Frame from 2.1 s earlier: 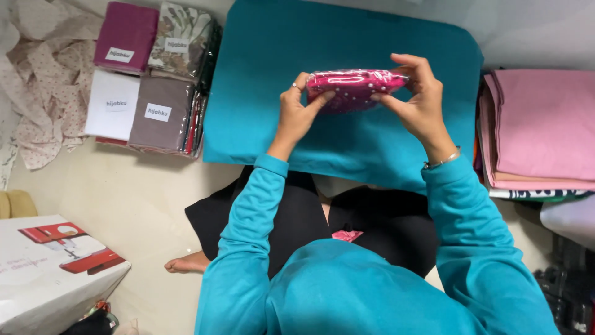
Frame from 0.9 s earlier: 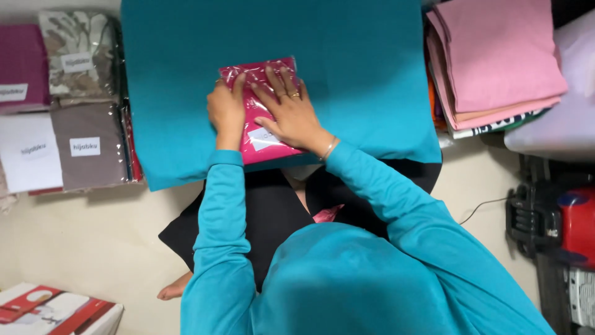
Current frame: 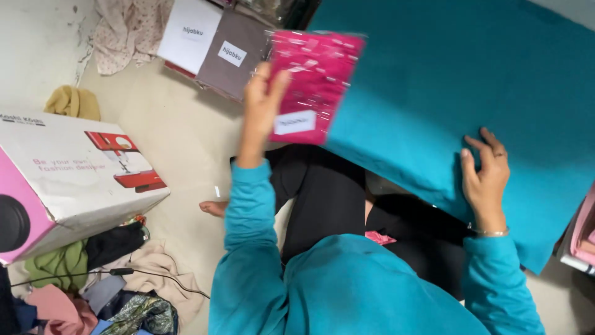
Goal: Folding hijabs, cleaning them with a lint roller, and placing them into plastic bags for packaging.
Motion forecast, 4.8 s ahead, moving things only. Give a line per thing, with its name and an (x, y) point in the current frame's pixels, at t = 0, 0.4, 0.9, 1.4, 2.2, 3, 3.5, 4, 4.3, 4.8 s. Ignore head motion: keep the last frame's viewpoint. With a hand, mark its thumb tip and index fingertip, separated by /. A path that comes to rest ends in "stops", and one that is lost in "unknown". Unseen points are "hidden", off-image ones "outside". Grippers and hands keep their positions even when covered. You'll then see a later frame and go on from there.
magenta beaded hijab in clear plastic bag: (311, 87) (227, 60) (243, 55) (244, 58) (243, 55) (241, 48) (428, 87) (433, 111) (428, 115) (435, 110)
left hand: (284, 73)/(286, 66) (208, 34)/(206, 33) (223, 30)/(219, 29) (225, 31)/(223, 29) (235, 20)/(216, 15) (224, 66)/(149, 32) (395, 88)/(377, 52) (414, 72)/(424, 64) (409, 83)/(415, 82) (400, 65)/(411, 65)
right hand: (465, 151)/(469, 138) (456, 158)/(464, 143) (460, 157)/(465, 144) (461, 155)/(466, 142) (462, 154)/(467, 141) (425, 140)/(445, 110) (478, 102)/(536, 45) (494, 105)/(540, 63) (493, 114)/(491, 106) (530, 93)/(523, 102)

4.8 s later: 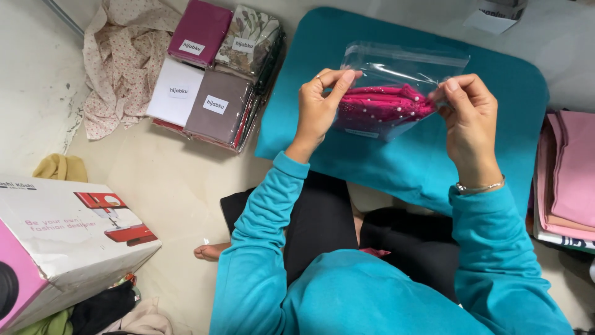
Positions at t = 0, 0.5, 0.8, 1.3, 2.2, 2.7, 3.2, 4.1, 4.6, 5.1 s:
magenta beaded hijab in clear plastic bag: (385, 106) (378, 112) (374, 110) (375, 113) (368, 132) (371, 126) (370, 129) (371, 132) (366, 128) (235, 101)
left hand: (351, 75)/(359, 76) (346, 78)/(354, 73) (358, 114)/(359, 72) (358, 107)/(350, 97) (351, 105)/(342, 112) (351, 102)/(341, 116) (351, 102)/(341, 117) (352, 99)/(349, 112) (355, 102)/(348, 105) (217, 81)/(205, 77)
right hand: (446, 83)/(444, 90) (429, 85)/(435, 78) (411, 115)/(415, 85) (404, 119)/(414, 100) (366, 116)/(373, 91) (353, 124)/(355, 98) (353, 124)/(354, 101) (395, 104)/(416, 79) (384, 108)/(390, 100) (396, 110)/(390, 108)

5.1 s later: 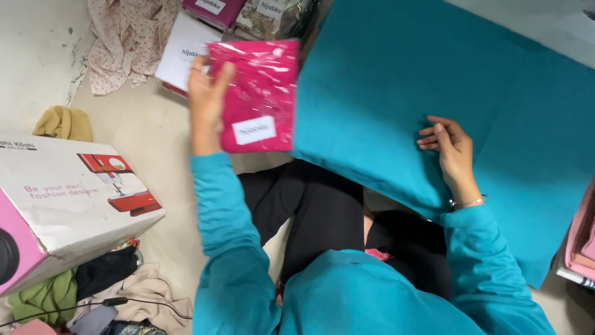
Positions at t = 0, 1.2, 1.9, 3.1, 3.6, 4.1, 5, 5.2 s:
magenta beaded hijab in clear plastic bag: (256, 95) (232, 70) (230, 69) (241, 84) stops
plain light pink hijab: (589, 237) (589, 237) (589, 237) outside outside outside (500, 218) (493, 211)
left hand: (236, 67)/(223, 59) (255, 49)/(236, 30) (261, 45)/(235, 21) (412, 147)/(414, 116) (408, 149)/(410, 117) (506, 256)/(515, 220) (424, 204)/(417, 201) (439, 215)/(445, 214)
right hand: (438, 124)/(430, 119) (435, 127)/(428, 125) (429, 125)/(421, 124) outside unknown

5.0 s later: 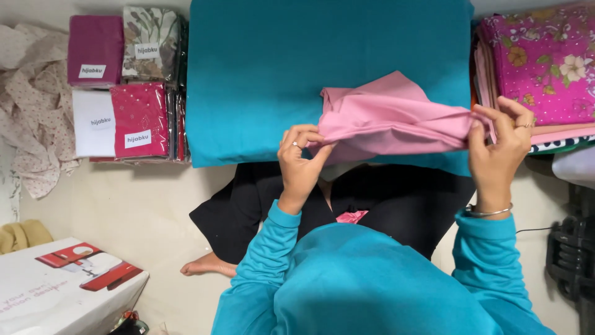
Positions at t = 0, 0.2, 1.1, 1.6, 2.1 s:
plain light pink hijab: (395, 121) (380, 117) (386, 117) (384, 118) (376, 122)
left hand: (333, 142)/(325, 142) (346, 144)/(347, 140) (361, 148)/(362, 141) (363, 153)/(365, 148) (327, 113)/(335, 109)
right hand: (478, 119)/(474, 108) (401, 146)/(404, 137) (371, 153)/(369, 153) (372, 152)/(376, 145) (407, 154)/(404, 152)

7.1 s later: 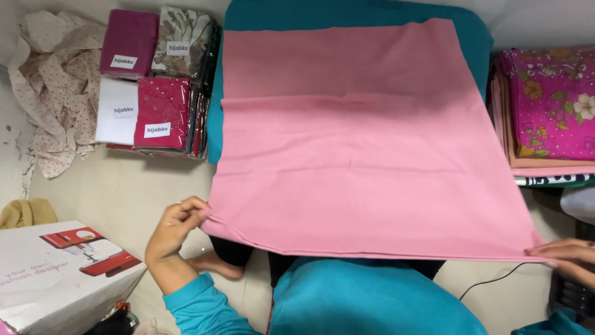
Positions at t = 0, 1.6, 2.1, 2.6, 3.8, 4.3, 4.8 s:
plain light pink hijab: (358, 149) (355, 130) (369, 35) (355, 67) (352, 82) (350, 107) (354, 92)
left hand: (207, 212)/(210, 215) (226, 67)/(239, 68) outside outside (245, 155)/(226, 153) (233, 169)/(235, 175) (237, 149)/(227, 141)
right hand: (564, 271)/(536, 253) (557, 139)/(552, 133) unknown

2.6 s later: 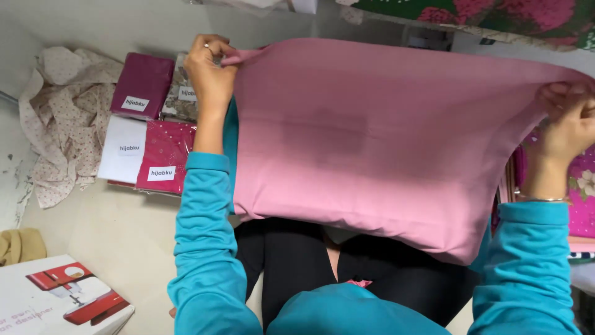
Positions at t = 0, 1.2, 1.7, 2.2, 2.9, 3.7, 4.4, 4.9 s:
plain light pink hijab: (372, 144) (366, 154) (364, 179) (371, 176) (362, 156) stops
lint roller with gray handle: hidden hidden hidden outside (511, 182) (459, 170) (447, 156) (334, 101)
left hand: (233, 59)/(238, 53) (252, 217)/(232, 214) (238, 230)/(239, 236) (245, 217)/(236, 208) (311, 172)/(299, 146) (310, 173)/(298, 148) (308, 173)/(297, 147) (277, 173)/(263, 149)
right hand: (574, 89)/(557, 95) (486, 241)/(490, 237) (477, 262)/(482, 273) outside (518, 240)/(547, 212) (456, 204)/(473, 181) (475, 180)/(475, 154) (358, 125)/(356, 99)

